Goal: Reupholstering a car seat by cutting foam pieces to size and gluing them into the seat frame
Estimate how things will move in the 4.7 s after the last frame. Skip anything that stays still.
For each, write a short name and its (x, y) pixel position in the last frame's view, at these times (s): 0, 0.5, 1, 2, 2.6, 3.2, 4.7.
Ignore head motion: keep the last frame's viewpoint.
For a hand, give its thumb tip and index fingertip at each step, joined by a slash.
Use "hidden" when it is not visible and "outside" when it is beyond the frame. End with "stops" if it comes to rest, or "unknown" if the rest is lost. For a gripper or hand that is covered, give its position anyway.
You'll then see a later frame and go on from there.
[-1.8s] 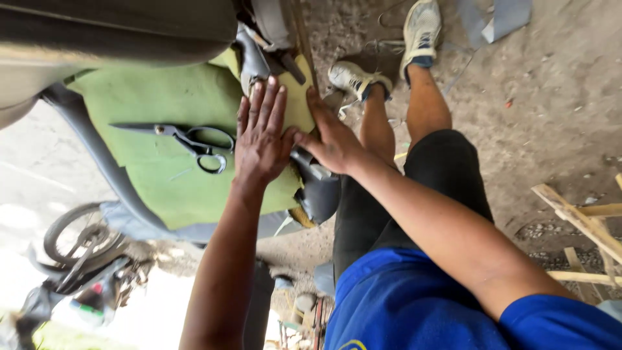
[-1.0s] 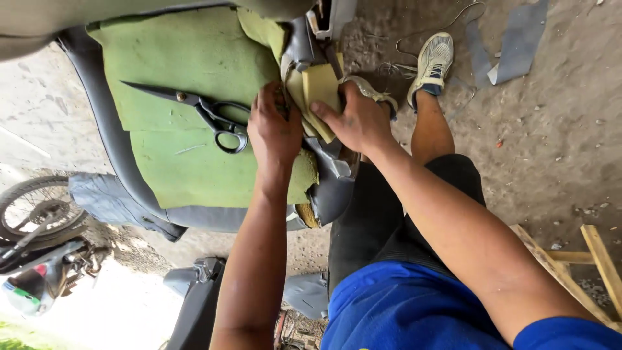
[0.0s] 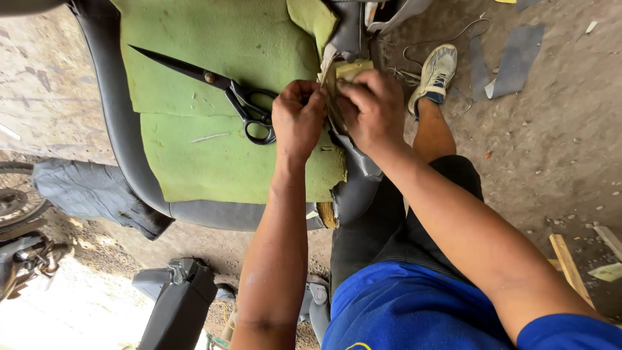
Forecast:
layered pale yellow foam pieces: (352, 71) (354, 84) (359, 98) (356, 92) (352, 97) (353, 97) (365, 95)
left hand: (322, 96)/(323, 93) (355, 110)/(335, 91) (357, 122)/(344, 79) (354, 122)/(345, 75) (358, 131)/(343, 75) (359, 129)/(343, 76) (358, 132)/(355, 73)
right hand: (338, 99)/(339, 89) (359, 108)/(349, 82) (369, 131)/(372, 99) (371, 108)/(373, 82) (370, 89)/(359, 73) (368, 86)/(358, 86) (383, 143)/(385, 123)

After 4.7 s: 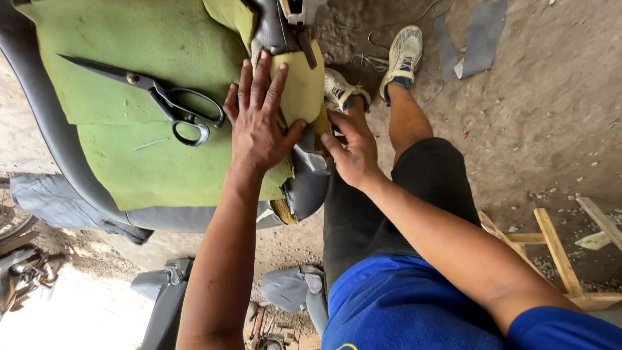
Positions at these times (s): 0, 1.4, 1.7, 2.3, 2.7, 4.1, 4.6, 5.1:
layered pale yellow foam pieces: (301, 87) (293, 85) (289, 82) (282, 84) (298, 88) (288, 88) (282, 55) (283, 74)
left hand: (302, 125)/(285, 66) (278, 135)/(255, 97) (294, 126)/(264, 102) (297, 128)/(259, 83) (352, 154)/(313, 118) (316, 85)/(311, 81) (283, 59)/(283, 59) (272, 84)/(286, 76)
right hand: (326, 136)/(328, 114) (314, 116)/(300, 111) (308, 114)/(305, 104) (299, 96)/(303, 70) (316, 94)/(310, 66) (296, 103)/(292, 109) (275, 91)/(259, 87) (247, 57)/(236, 70)

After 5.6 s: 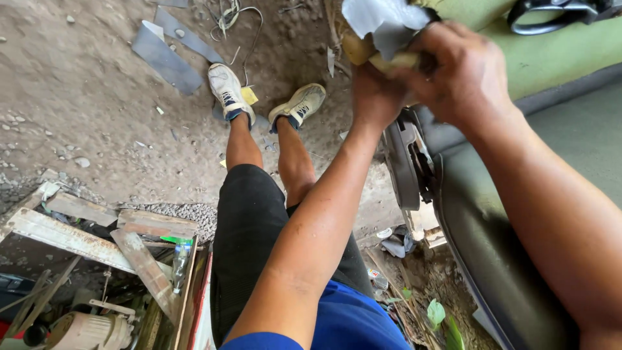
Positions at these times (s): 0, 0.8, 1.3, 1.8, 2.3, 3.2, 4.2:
layered pale yellow foam pieces: (397, 64) (398, 65) (397, 74) (398, 78) (397, 75) (402, 67) (415, 70)
left hand: (417, 76)/(390, 38) (431, 83)/(382, 51) (429, 96)/(378, 52) (377, 46)/(319, 9) (391, 64)/(333, 36) (430, 83)/(384, 41) (445, 92)/(374, 69)
right hand: (400, 80)/(418, 57) (406, 40)/(431, 34) (402, 45)/(430, 35) (405, 42)/(428, 33) (405, 39)/(428, 31) (421, 57)/(439, 41) (381, 269)/(384, 263)

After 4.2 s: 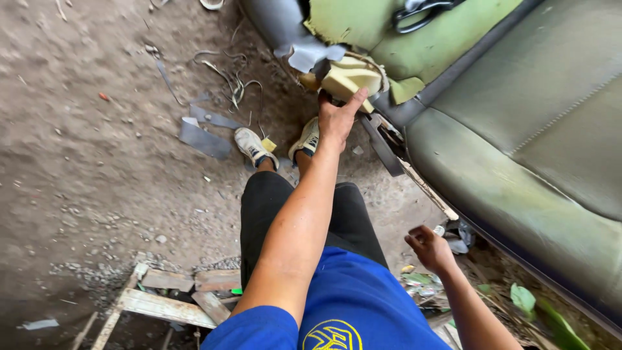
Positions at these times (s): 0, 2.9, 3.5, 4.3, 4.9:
layered pale yellow foam pieces: (350, 80) (361, 89) stops
glass bottle of amber glue: hidden (611, 99) (395, 241) (160, 221) (102, 98)
right hand: (406, 238)/(410, 235) (576, 127)/(577, 126) (415, 257)/(417, 242) (416, 85)/(435, 64) (446, 2)/(439, 7)

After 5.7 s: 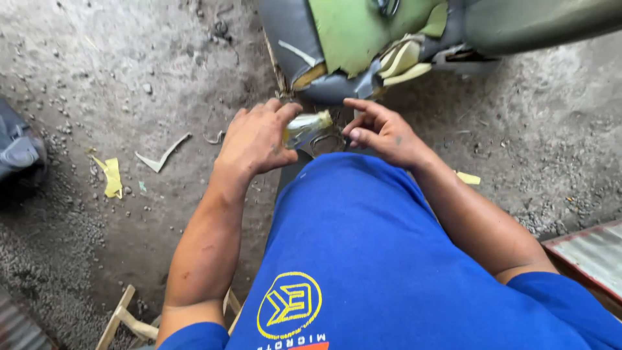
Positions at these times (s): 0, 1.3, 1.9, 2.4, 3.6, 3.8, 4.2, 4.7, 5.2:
glass bottle of amber glue: (305, 128) (351, 66) (370, 62) (373, 53) (349, 20) (348, 23) (351, 19) stops
left hand: (297, 154)/(296, 108) (343, 93)/(348, 39) (364, 90)/(366, 38) (357, 79)/(372, 27) (350, 48)/outside (351, 50)/outside (353, 48)/outside stops
right hand: (355, 131)/(348, 99) (403, 97)/(380, 51) (415, 98)/(394, 52) (431, 88)/(412, 59) (376, 98)/(379, 80) (393, 85)/(402, 58) (413, 80)/(411, 70) (379, 88)/(381, 74) (383, 75)/(401, 55)

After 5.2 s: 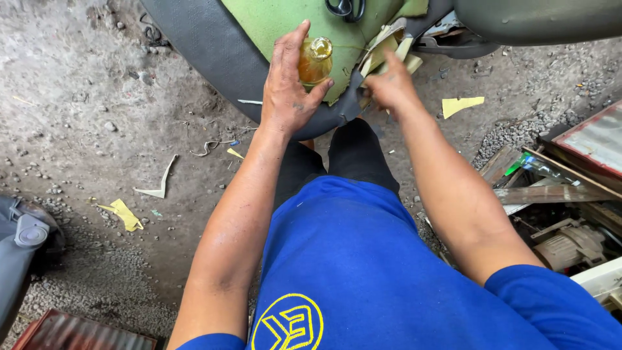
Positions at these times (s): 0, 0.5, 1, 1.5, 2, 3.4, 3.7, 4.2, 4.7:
layered pale yellow foam pieces: (393, 53) (392, 66) stops
glass bottle of amber glue: (314, 62) (316, 60) (347, 80) (382, 30) (451, 23) (387, 81) (383, 80) (371, 84) (371, 89)
left hand: (326, 86)/(305, 23) (327, 86)/(306, 27) (327, 98)/(372, 52) (387, 59)/(449, 30) (435, 53)/(517, 28) (380, 105)/(408, 48) (377, 100)/(393, 49) (367, 106)/(381, 52) (360, 108)/(382, 58)
right hand: (368, 86)/(382, 47) (399, 106)/(387, 80) (404, 143)/(411, 81) (413, 164)/(416, 82) (430, 164)/(432, 72) (454, 134)/(449, 90) (413, 98)/(414, 67) (386, 98)/(394, 64) (393, 112)/(390, 86)

